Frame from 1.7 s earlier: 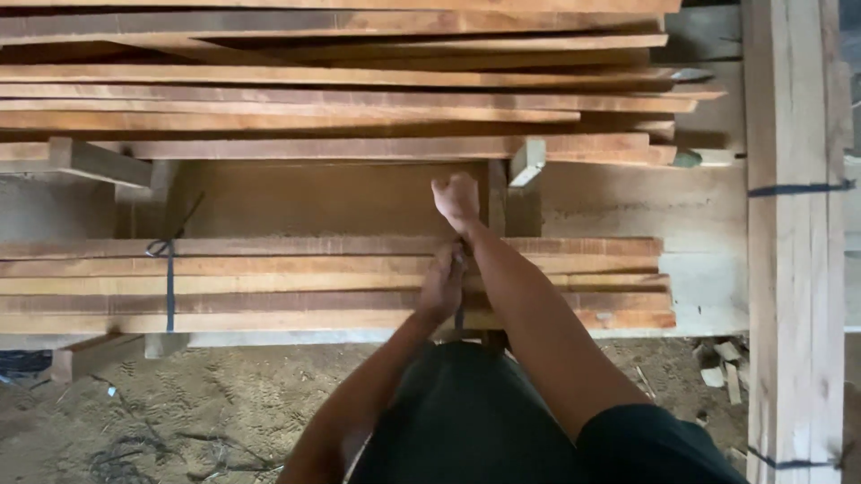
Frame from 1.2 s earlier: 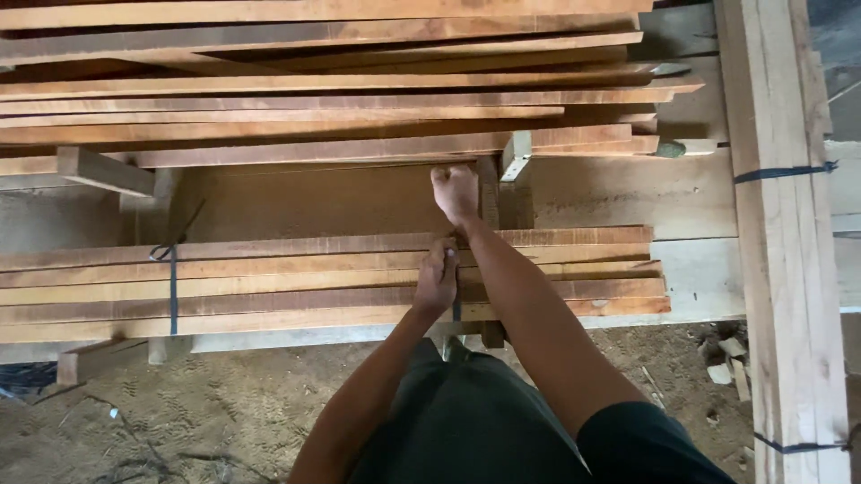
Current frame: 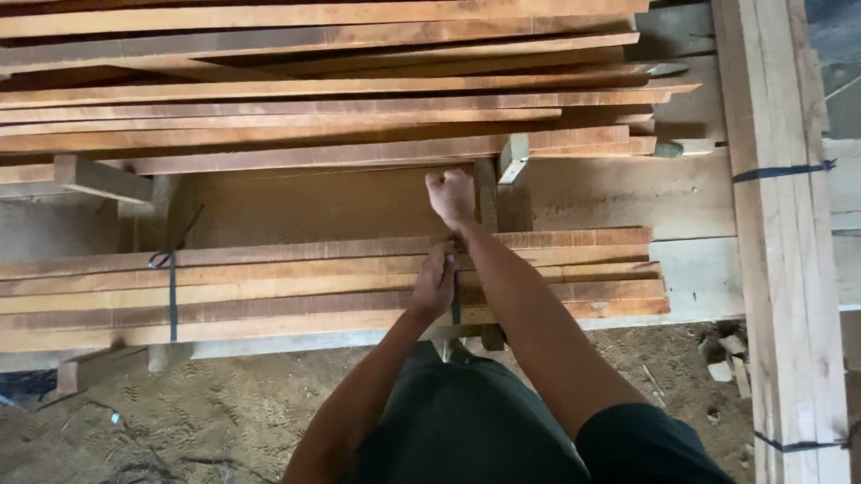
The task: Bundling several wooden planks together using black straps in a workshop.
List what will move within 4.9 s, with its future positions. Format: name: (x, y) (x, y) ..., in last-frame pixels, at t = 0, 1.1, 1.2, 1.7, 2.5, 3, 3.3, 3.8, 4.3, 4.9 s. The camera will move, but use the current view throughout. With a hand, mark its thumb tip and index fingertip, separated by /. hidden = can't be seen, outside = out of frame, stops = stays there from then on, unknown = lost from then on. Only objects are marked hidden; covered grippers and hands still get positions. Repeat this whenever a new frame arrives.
black strap: (456, 276) (455, 278) (456, 273) (461, 270) (452, 257) stops
left hand: (448, 256)/(458, 261) (456, 259)/(460, 265) (456, 255)/(462, 260) (460, 259)/(462, 250) (445, 194)/(442, 198) (430, 192)/(436, 201) (431, 190)/(438, 202) (448, 224)/(435, 232) (446, 213)/(437, 232) (451, 222)/(447, 213)
right hand: (433, 179)/(441, 197) (435, 178)/(442, 195) (434, 177)/(441, 195) (435, 183)/(441, 200) (474, 203)/(476, 217) (451, 255)/(455, 263) (450, 245)/(440, 240) (452, 247)/(439, 244) (465, 236)/(458, 231) (484, 213)/(474, 214)

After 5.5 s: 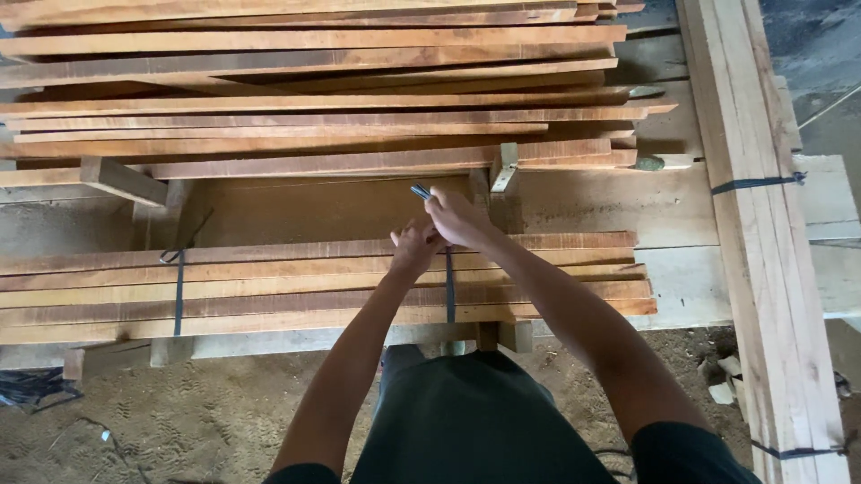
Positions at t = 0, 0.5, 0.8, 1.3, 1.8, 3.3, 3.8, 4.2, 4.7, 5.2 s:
left hand: (451, 239)/(441, 229) (449, 231)/(437, 241) (436, 246)/(431, 241) (440, 235)/(426, 237) (434, 238)/(415, 229) (447, 240)/(441, 233) (440, 234)/(431, 241) (443, 248)/(435, 242) stops
right hand: (431, 202)/(432, 207) (443, 218)/(443, 212) (444, 239)/(442, 229) (445, 238)/(442, 229) (443, 237)/(443, 228) (443, 226)/(449, 239) (443, 226)/(442, 227) (444, 224)/(451, 222) (445, 216)/(451, 211) (439, 195)/(433, 203)

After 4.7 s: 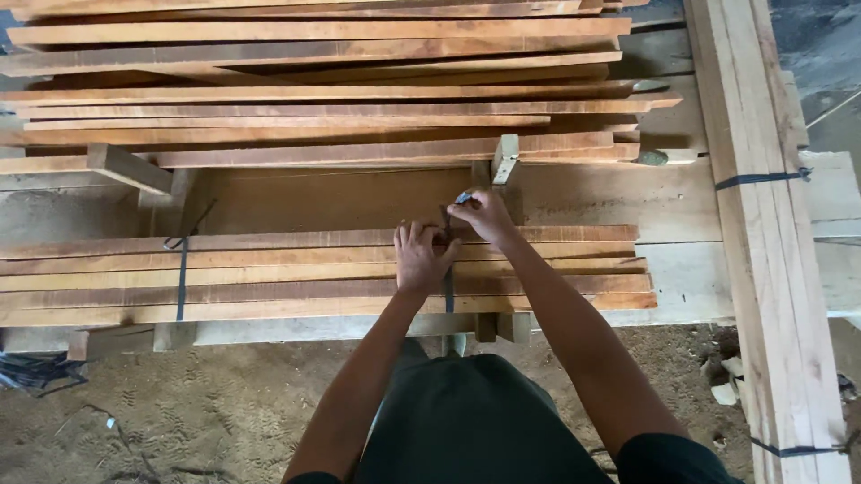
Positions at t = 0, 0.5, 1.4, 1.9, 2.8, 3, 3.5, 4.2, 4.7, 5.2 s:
black strap: (449, 268) (448, 263) (448, 272) (451, 267) hidden hidden hidden hidden hidden (463, 251)
left hand: (456, 244)/(439, 239) (449, 230)/(441, 233) (444, 239)/(437, 247) (434, 240)/(435, 230) (312, 247)/(298, 234) (295, 243)/(283, 229) (297, 251)/(283, 235) (296, 263)/(288, 227) (274, 272)/(270, 240) (302, 226)/(291, 240)
right hand: (450, 212)/(456, 208) (444, 191)/(438, 200) (442, 188)/(447, 203) (455, 195)/(456, 196) (431, 241)/(443, 217) (422, 248)/(439, 221) (423, 251)/(437, 225) (429, 260)/(451, 221) (425, 261)/(430, 228) (377, 224)/(407, 248)

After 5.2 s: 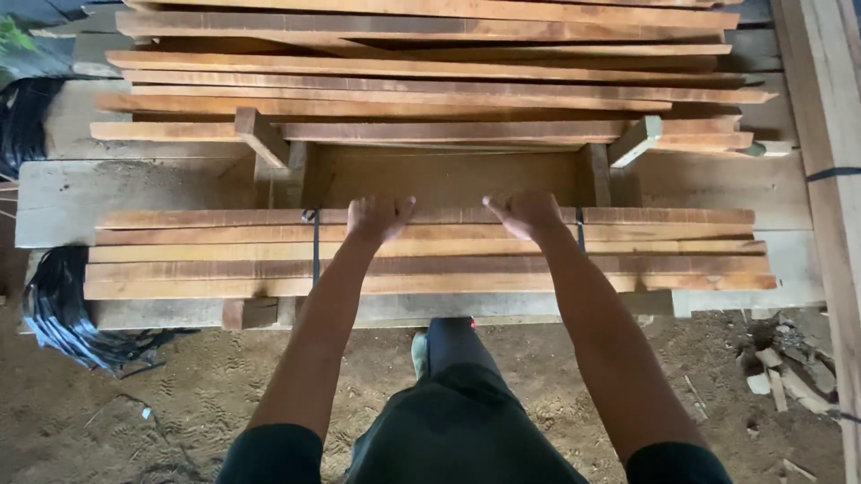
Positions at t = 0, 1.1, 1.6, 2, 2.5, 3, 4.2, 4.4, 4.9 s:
strapped bundle of reddish wooden planks: (429, 251) (427, 256) (442, 255) (434, 254) (437, 251) (438, 254) (445, 191) stops
black strap: (581, 231) (578, 241) (586, 252) (585, 251) (585, 249) (589, 252) (624, 181) (621, 188) (621, 190)
left hand: (408, 206)/(392, 222) (402, 200)/(388, 211) (399, 252)/(388, 213) (396, 300)/(383, 236) (364, 277)/(387, 237) (364, 283)/(386, 235) (352, 205)/(343, 163) (389, 198)/(377, 158) (386, 200)/(380, 159)
right hand: (487, 204)/(513, 230) (491, 207)/(504, 215) (502, 232)/(514, 199) (494, 273)/(517, 223) (516, 291)/(509, 235) (518, 290)/(508, 231) (543, 208)/(558, 165) (508, 201)/(526, 162) (507, 202)/(522, 165)

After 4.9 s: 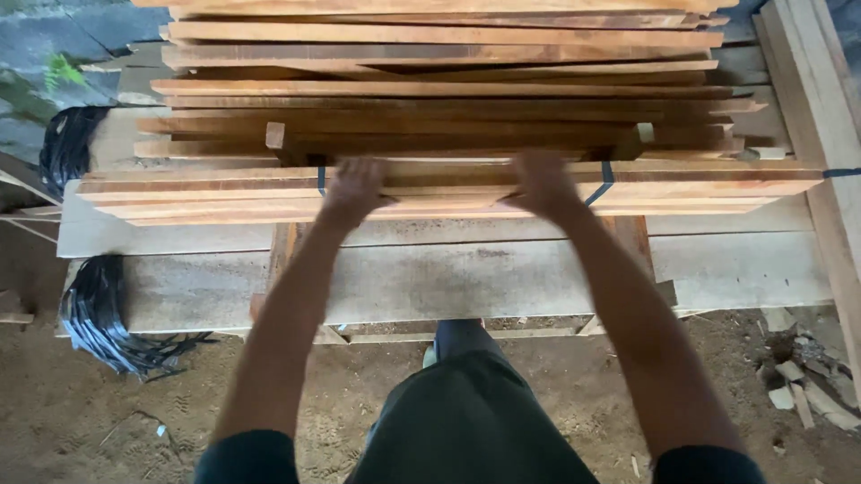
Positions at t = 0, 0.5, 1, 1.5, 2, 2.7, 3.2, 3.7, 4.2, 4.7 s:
black strap: (605, 181) (611, 176) (613, 176) (607, 172) (610, 173) (612, 176) (602, 180) (576, 192) (576, 189) (567, 217)
left hand: (391, 202)/(385, 161) (372, 207)/(366, 170) (381, 205)/(367, 170) (423, 205)/(416, 166) (424, 203)/(418, 165) (429, 201)/(420, 164) (454, 200)/(451, 163) (544, 208)/(541, 167) (577, 204)/(567, 174) (569, 208)/(559, 175)
right hand: (502, 198)/(514, 164) (531, 205)/(550, 170) (531, 205)/(552, 170) (534, 202)/(541, 162) (547, 197)/(548, 167) (547, 198)/(553, 170) (543, 194)/(545, 168) (587, 203)/(585, 166) (688, 205)/(699, 173) (678, 206)/(689, 175)

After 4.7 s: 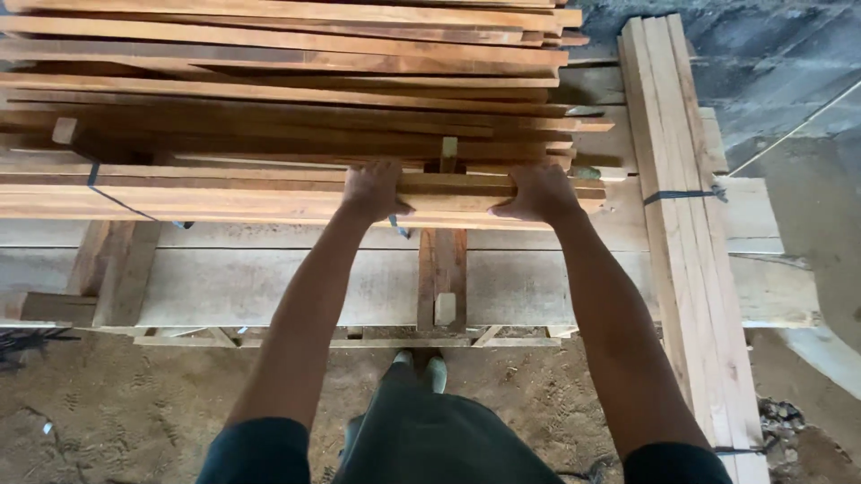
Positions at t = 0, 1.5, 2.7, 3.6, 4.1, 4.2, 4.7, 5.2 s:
black strap: (396, 219) (392, 217) (393, 218) (396, 219) (394, 221) (394, 219) (395, 215) (392, 199)
left hand: (405, 210)/(394, 177) (402, 208)/(390, 170) (402, 211)/(392, 176) (417, 206)/(397, 178) (420, 209)/(396, 176) (419, 208)/(395, 176) (418, 205)/(395, 171) (383, 212)/(369, 171)
right hand: (495, 214)/(514, 184) (514, 209)/(513, 173) (495, 211)/(518, 189) (491, 210)/(517, 191) (490, 213)/(518, 191) (490, 212)/(516, 188) (455, 209)/(480, 178) (460, 214)/(481, 176)

